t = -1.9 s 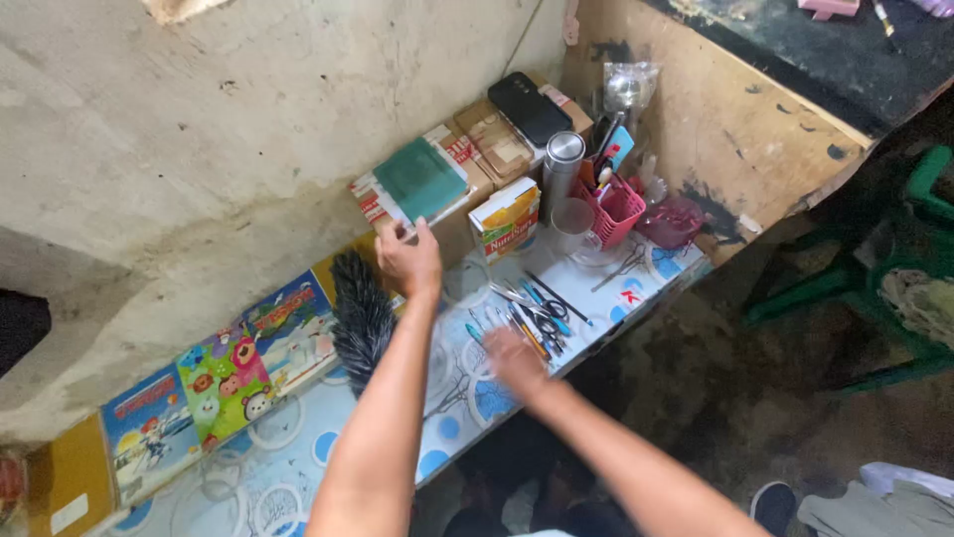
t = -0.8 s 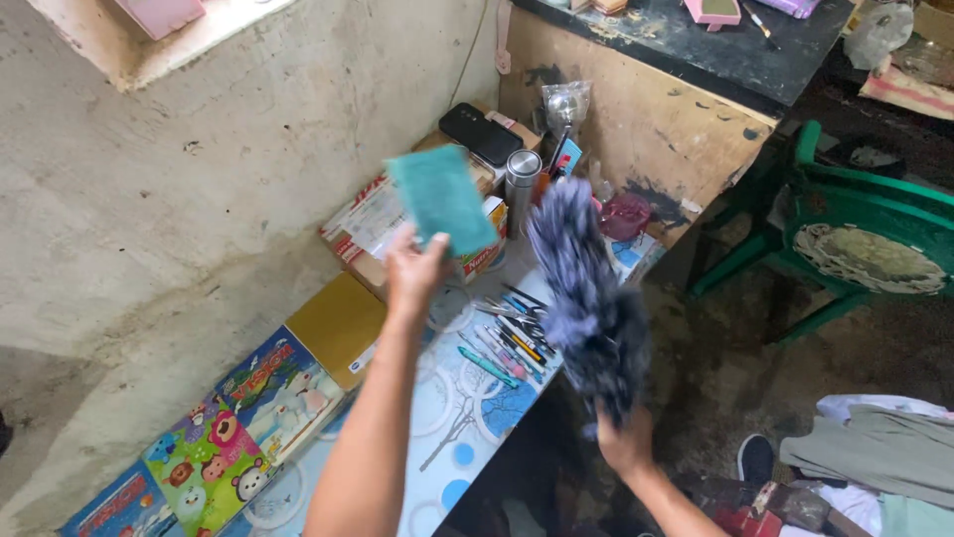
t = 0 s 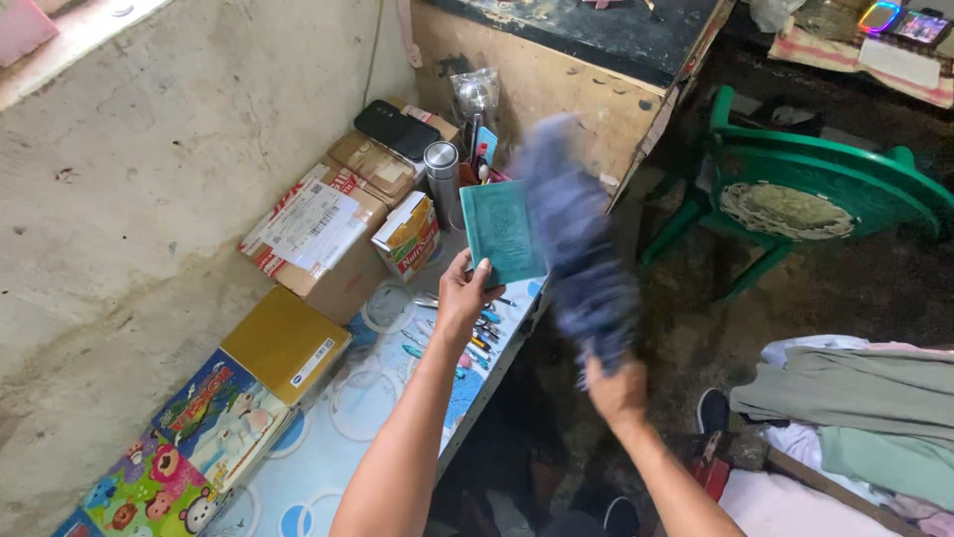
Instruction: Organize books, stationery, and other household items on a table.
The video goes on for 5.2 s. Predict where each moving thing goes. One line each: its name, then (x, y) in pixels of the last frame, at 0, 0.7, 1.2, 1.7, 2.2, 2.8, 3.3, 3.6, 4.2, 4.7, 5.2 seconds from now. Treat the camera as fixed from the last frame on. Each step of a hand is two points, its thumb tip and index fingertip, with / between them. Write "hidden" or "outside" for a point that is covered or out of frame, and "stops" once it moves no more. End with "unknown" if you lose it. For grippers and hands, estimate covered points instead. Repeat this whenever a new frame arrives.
teal rectangular plastic lid: (502, 231) (355, 204) (340, 206) (320, 213) stops
blue-grey feather duster: (584, 268) (553, 242) (520, 238) (412, 361) (455, 397) (568, 297) (467, 307) (525, 295) (445, 309) (463, 281) (436, 348)
orange NutriSari box: (407, 236) (407, 236) (407, 236) (407, 236) (407, 236) (418, 212) (421, 209) (385, 252) (383, 241) (320, 267) (269, 328)
left hand: (487, 261)/(488, 248) (366, 246)/(364, 230) (350, 231)/(355, 241) (224, 337)/(267, 333) (398, 259)/(381, 249) (420, 255)/(394, 240) (391, 251)/(369, 240) (369, 261)/(360, 243) (372, 262)/(348, 246) (357, 261)/(322, 248) (315, 293)/(279, 275)
right hand: (593, 349)/(596, 353) (541, 314)/(545, 308) (508, 319)/(514, 307) (495, 400)/(494, 382) (531, 426)/(524, 409) (597, 380)/(592, 374) (516, 382)/(520, 367) (531, 375)/(538, 372) (497, 383)/(495, 367) (493, 363)/(496, 354) (438, 398)/(445, 400)

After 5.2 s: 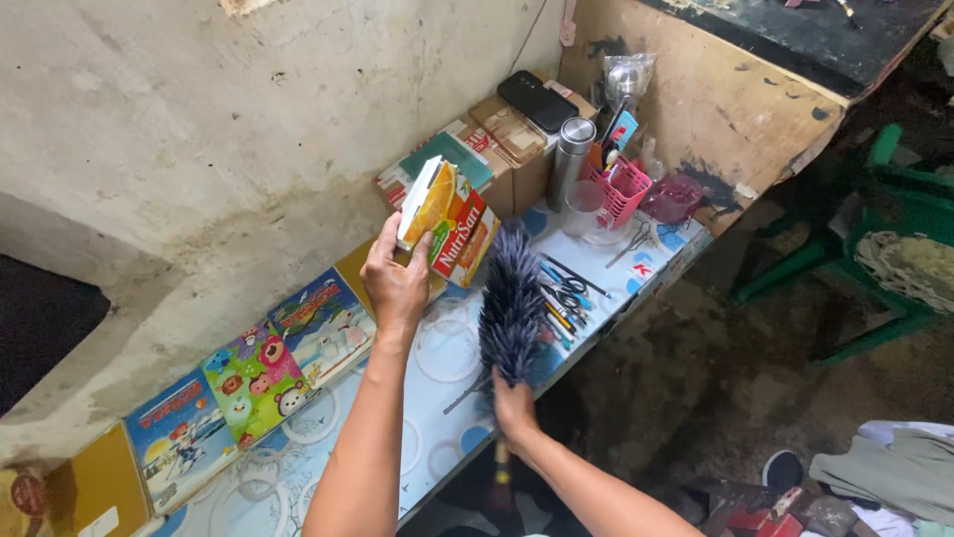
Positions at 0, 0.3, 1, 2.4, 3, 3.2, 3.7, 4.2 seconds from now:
blue-grey feather duster: (511, 316) (386, 438) stops
orange NutriSari box: (449, 221) (413, 271) (443, 377) outside outside outside outside outside
left hand: (426, 234)/(399, 211) (400, 284)/(372, 255) (415, 387)/(376, 325) outside outside outside outside outside
right hand: (493, 371)/(496, 376) (479, 358)/(500, 338) (471, 381)/(458, 338) outside outside outside outside outside

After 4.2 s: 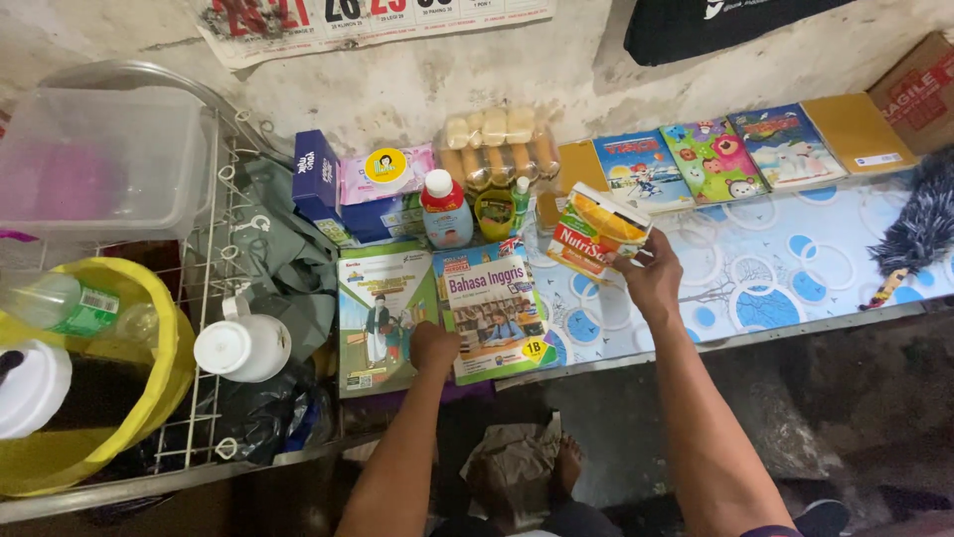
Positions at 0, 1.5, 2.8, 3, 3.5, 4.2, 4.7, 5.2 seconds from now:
orange NutriSari box: (598, 234) (569, 226) stops
left hand: (455, 338)/(446, 344) (439, 314)/(430, 311) (466, 313)/(460, 311) (470, 317)/(465, 315) (436, 345)/(432, 345) (393, 377)/(374, 375) (401, 355)/(404, 362) (458, 365)/(455, 358)
right hand: (609, 255)/(635, 229) (574, 249)/(601, 216) (603, 248)/(628, 198) (609, 256)/(628, 210) (606, 274)/(625, 239) (561, 327)/(569, 323) (538, 336)/(564, 325) (527, 338)/(553, 332)

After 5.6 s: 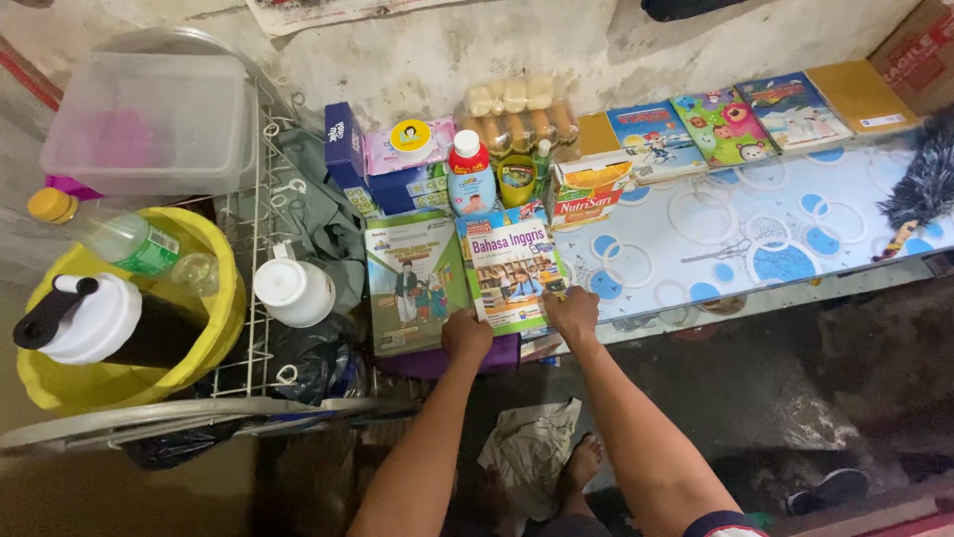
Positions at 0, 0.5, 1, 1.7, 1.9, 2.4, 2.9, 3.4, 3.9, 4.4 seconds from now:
left hand: (485, 323)/(480, 323) (483, 322)/(479, 319) (486, 319)/(482, 318) (433, 331)/(449, 354) (419, 339)/(426, 351) (422, 328)/(429, 331) (431, 331)/(432, 336) (414, 330)/(420, 344) (397, 335)/(380, 334) (400, 346)/(373, 347)
right hand: (546, 294)/(569, 298) (541, 286)/(549, 296) (545, 289)/(564, 294) (549, 292)/(578, 283) (550, 291)/(580, 280) (553, 290)/(582, 283) (554, 289)/(581, 282) (549, 292)/(577, 287) (473, 354)/(463, 322) (476, 349)/(458, 317)

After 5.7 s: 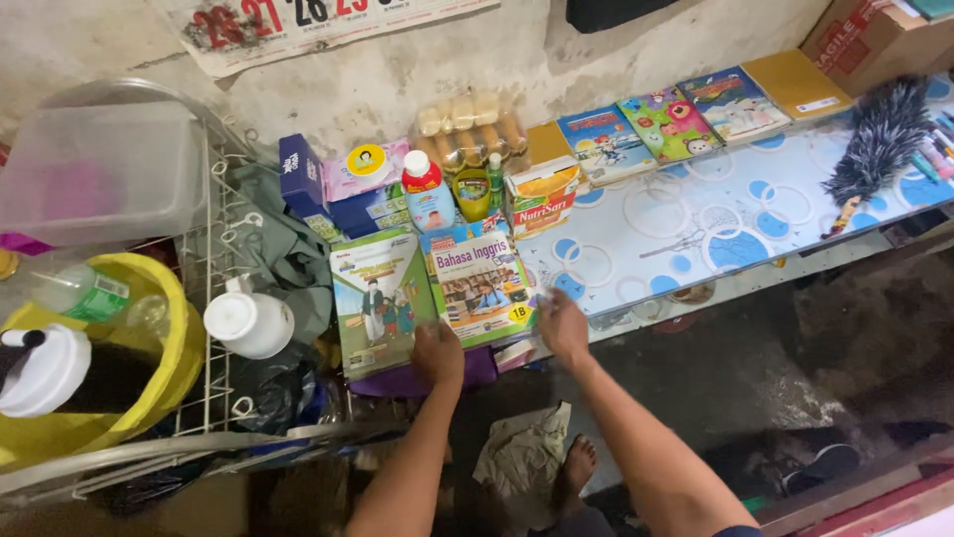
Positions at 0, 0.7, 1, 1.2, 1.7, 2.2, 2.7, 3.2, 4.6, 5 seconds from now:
orange NutriSari box: (543, 197) (536, 206) (551, 155) (561, 170) (387, 222) (362, 218) (372, 227) (356, 222) (385, 217) (385, 217)
left hand: (441, 321)/(434, 327) (508, 288)/(504, 278) (500, 308)/(500, 283) (506, 297)/(507, 285) (434, 291)/(435, 287) (406, 304)/(399, 300) (409, 308)/(401, 307) (405, 314)/(402, 310) (723, 208)/(722, 202) (811, 188)/(808, 182)
right hand: (542, 301)/(553, 290) (555, 196)/(548, 168) (574, 164)/(595, 132) (586, 175)/(597, 141) (411, 219)/(405, 183) (377, 209)/(376, 188) (388, 217)/(382, 198) (379, 222)/(365, 176) outside outside

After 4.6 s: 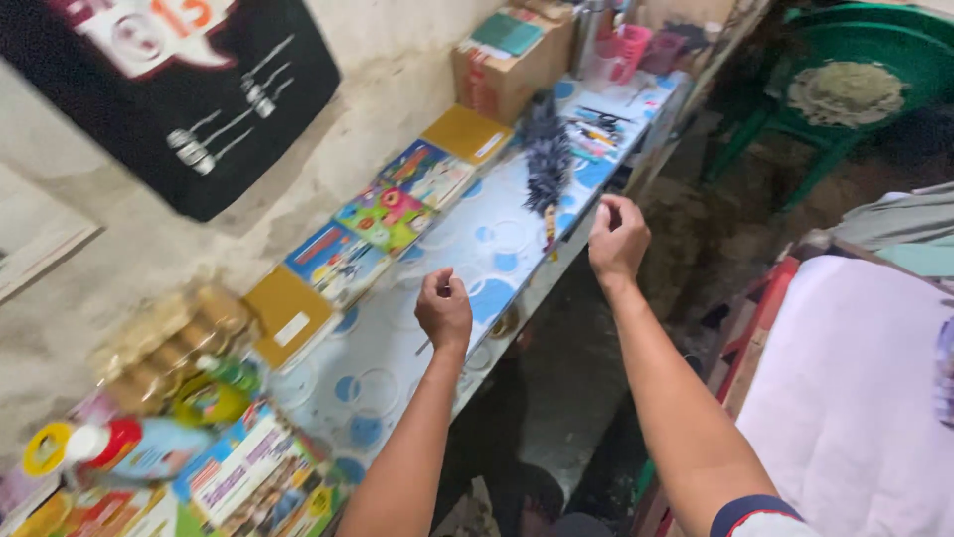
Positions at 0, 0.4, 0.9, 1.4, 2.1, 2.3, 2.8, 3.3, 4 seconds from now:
clear plastic measuring cup: (604, 63) (604, 63) (604, 63) (604, 63) (584, 83) (600, 76) (614, 91) (611, 155) (542, 209)
left hand: (452, 278)/(449, 271) (509, 221)/(506, 215) (540, 148)/(538, 148) (534, 120)/(530, 121) (545, 115)/(538, 117) (543, 124)/(537, 125) (530, 158)/(525, 158) (463, 233)/(456, 232) (377, 315)/(373, 314)
right hand: (604, 205)/(606, 199) (634, 195)/(638, 188) (638, 140)/(640, 138) (624, 105)/(627, 101) (595, 104)/(599, 102) (606, 101)/(609, 102) (615, 120)/(624, 118) (608, 189)/(616, 190) (540, 241)/(550, 245)

